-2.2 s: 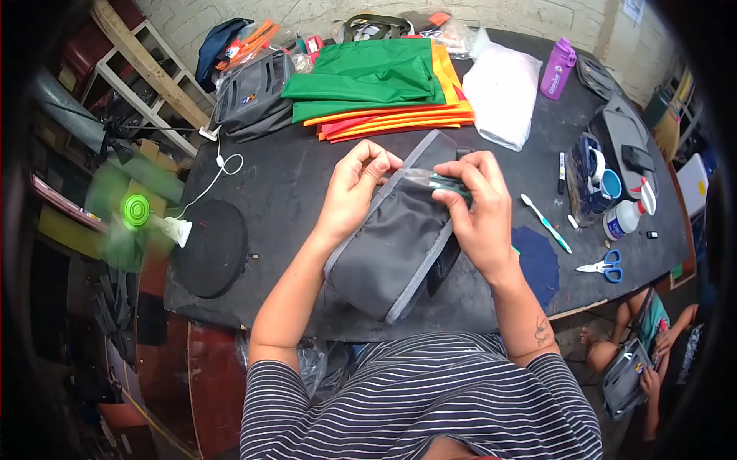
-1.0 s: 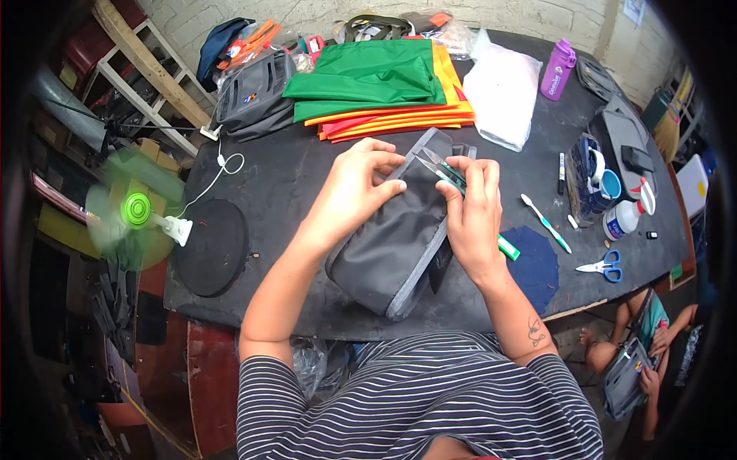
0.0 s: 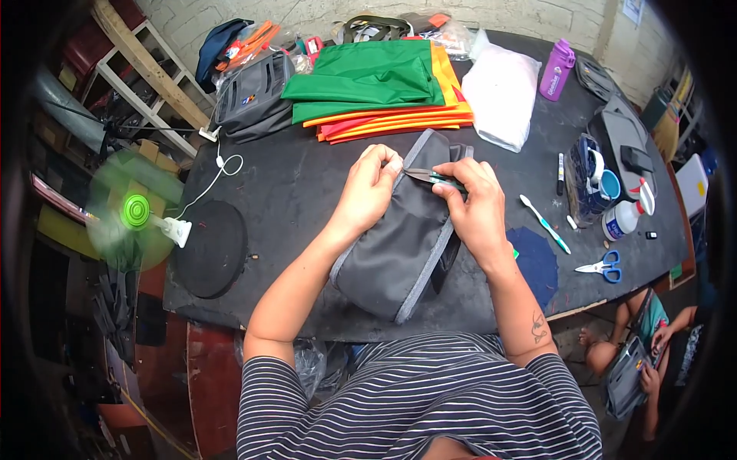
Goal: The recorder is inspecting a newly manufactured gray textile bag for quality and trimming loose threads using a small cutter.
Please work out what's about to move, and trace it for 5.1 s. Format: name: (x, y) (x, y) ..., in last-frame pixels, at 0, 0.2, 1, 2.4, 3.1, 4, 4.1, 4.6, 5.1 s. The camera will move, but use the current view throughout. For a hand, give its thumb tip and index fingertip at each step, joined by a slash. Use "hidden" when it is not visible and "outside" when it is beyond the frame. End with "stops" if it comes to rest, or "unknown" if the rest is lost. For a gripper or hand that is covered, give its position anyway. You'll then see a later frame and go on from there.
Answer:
gray zippered textile bag: (401, 233) (401, 235) (399, 235) (404, 160) (406, 159) (404, 146) stops
green thread snips: (433, 177) (433, 177) (431, 183) (447, 174) (474, 183) (431, 194) stops
left hand: (397, 161)/(396, 167) (398, 162)/(396, 167) (389, 178)/(385, 176) (379, 168)/(373, 139) (402, 179)/(400, 135) (400, 170)/(400, 145) (401, 171)/(400, 145) (400, 174)/(401, 148) (396, 171)/(396, 144)
right hand: (440, 186)/(442, 173) (439, 184)/(442, 175) (440, 190)/(443, 179) (442, 182)/(447, 158) (465, 189)/(476, 167) (441, 207)/(439, 187) (440, 208)/(438, 188) (437, 206)/(435, 188) (434, 209)/(434, 191)

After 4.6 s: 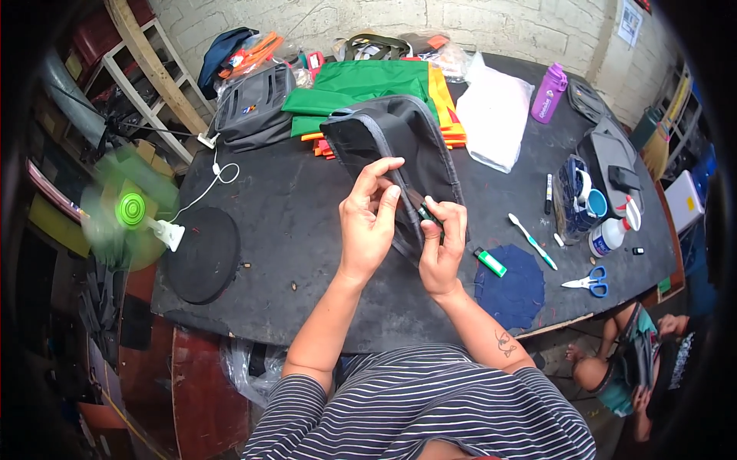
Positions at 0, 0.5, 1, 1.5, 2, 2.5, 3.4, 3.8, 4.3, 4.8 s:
gray zippered textile bag: (401, 163) (399, 164) (399, 169) (395, 173) (396, 180) (401, 176) (399, 178) (392, 164) (395, 170) (397, 175)
green thread snips: (420, 207) (421, 210) (438, 215) (467, 255) (461, 213) (458, 196) (462, 263) stops
green lighter: (491, 262) (491, 262) (491, 262) (491, 262) (491, 262) (491, 262) (475, 231) (421, 215) (420, 229) (414, 232)
left hand: (396, 187)/(398, 163) (393, 185)/(394, 159) (398, 193)/(398, 168) (384, 191)/(384, 175) (353, 192)/(357, 196) (393, 210)/(386, 173) (366, 203)/(390, 172) (362, 207)/(385, 175) (359, 206)/(386, 174) unknown
right hand: (429, 219)/(428, 202) (426, 223)/(427, 205) (432, 221)/(435, 205) (465, 266)/(470, 253) (438, 224)/(459, 199) (440, 197)/(448, 184) (469, 227)/(467, 225) (398, 220)/(411, 208) (397, 231)/(414, 221) (398, 233)/(411, 222)

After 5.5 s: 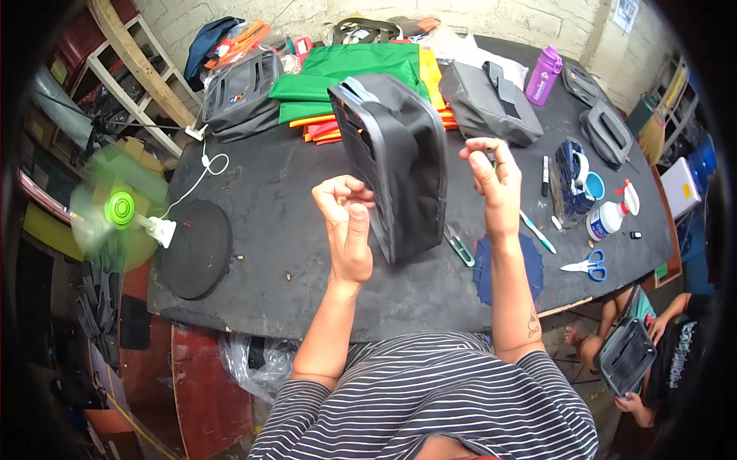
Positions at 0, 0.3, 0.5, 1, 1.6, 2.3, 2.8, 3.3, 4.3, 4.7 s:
gray zippered textile bag: (395, 164) (397, 183) (391, 162) (422, 194) (425, 144) (377, 181) (370, 213) (370, 205) (378, 218) (371, 180)
green lighter: (489, 161) (473, 190) (473, 212) (477, 205) (467, 212) (457, 242) (500, 218) (471, 212) (476, 201) (473, 183)
left hand: (352, 202)/(353, 188) (365, 183)/(375, 177) (396, 210)/(383, 169) (366, 196)/(381, 189) (392, 201)/(380, 168) (404, 223)/(409, 192) (347, 236)/(348, 223) (312, 234)/(305, 212) (314, 240)/(305, 226) (322, 232)/(281, 197)
right hand: (469, 156)/(471, 150) (445, 192)/(440, 170) (443, 210)/(445, 177) (468, 184)/(455, 174) (432, 209)/(440, 185) (442, 234)/(451, 222) (493, 201)/(489, 204) (454, 216)/(448, 209) (450, 207)/(449, 192) (452, 175)/(451, 170)

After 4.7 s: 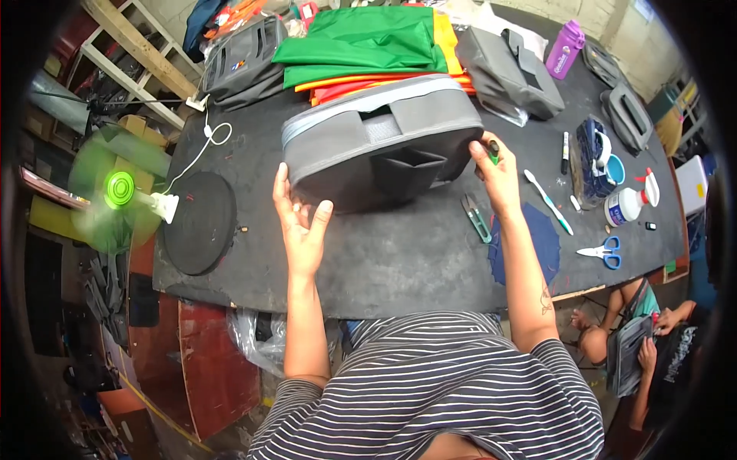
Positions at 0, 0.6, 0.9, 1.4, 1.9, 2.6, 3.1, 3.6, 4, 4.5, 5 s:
gray zippered textile bag: (382, 145) (409, 154) (435, 150) (452, 134) (450, 133) (453, 130) (452, 141) (435, 163) (427, 157) (420, 158) (414, 145)
green lighter: (493, 153) (504, 155) (490, 180) (486, 199) (480, 208) (482, 207) (524, 180) (533, 188) (509, 187) (488, 167) (549, 167)
left hand: (329, 202)/(284, 165) (344, 173)/(333, 161) (402, 178)/(387, 180) (439, 206)/(417, 195) (440, 220)/(430, 205) (432, 211)/(412, 202) (405, 211)/(398, 199) (365, 225)/(340, 213) (383, 242)/(345, 227) (379, 190)/(377, 156) (267, 197)/(264, 169)
right hand: (470, 143)/(469, 137) (478, 141)/(491, 120) (447, 197)/(479, 124) (450, 217)/(481, 149) (463, 210)/(477, 171) (468, 210)/(482, 175) (513, 184)/(507, 154) (519, 193)/(512, 171) (474, 209)/(493, 172) (451, 175)/(463, 123) (518, 171)/(521, 139)

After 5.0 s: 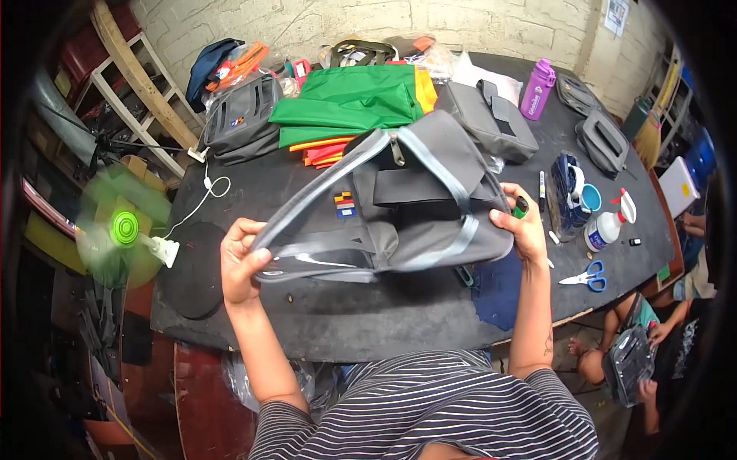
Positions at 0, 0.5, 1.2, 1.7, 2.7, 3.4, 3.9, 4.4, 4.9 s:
gray zippered textile bag: (391, 205) (390, 201) (406, 272) (382, 264) (399, 278) (381, 269) (388, 263) (392, 266) (405, 268)
green lighter: (519, 208) (460, 243) (514, 232) (505, 211) (504, 239) stops
left hand: (268, 251)/(265, 227) (362, 233)/(341, 198) (277, 284)/(310, 249) (285, 238)/(284, 227) (369, 253)/(361, 218) (284, 222)/(282, 211) (293, 211)/(303, 208) (300, 203)/(305, 217) (392, 200)/(387, 206)
right hand: (490, 216)/(491, 187) (421, 253)/(439, 226) (503, 230)/(496, 215) (479, 206)/(489, 211) (435, 194)/(443, 189) (465, 182)/(459, 195) (477, 175)/(474, 175) (479, 167)/(475, 168) (373, 278)/(356, 262)

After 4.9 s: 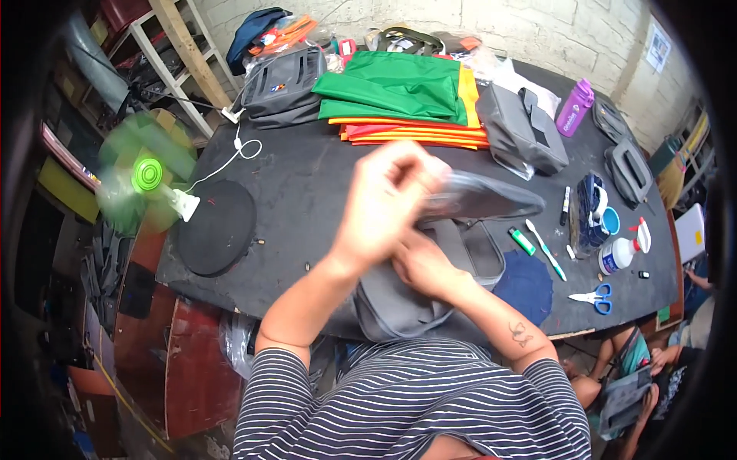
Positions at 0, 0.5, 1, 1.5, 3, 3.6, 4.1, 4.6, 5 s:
gray zippered textile bag: (435, 251) (443, 246) (440, 235) (428, 189) (406, 252) (407, 252) (364, 242) (389, 270) (389, 281)
left hand: (440, 179)/(433, 184) (371, 179)/(395, 162) (394, 206)/(409, 195) (437, 238)/(441, 171) (315, 198)/(328, 200) (325, 229)/(341, 213) (301, 192)/(325, 177) (318, 189)/(390, 200) (293, 256)/(345, 227)
right hand: (397, 258)/(383, 239) (432, 207)/(423, 176) (437, 197)/(419, 185) (403, 145)/(403, 135) (445, 201)/(447, 207) (473, 172)/(469, 189) (456, 167)/(452, 152) (395, 172)/(403, 184) (381, 186)/(393, 198)

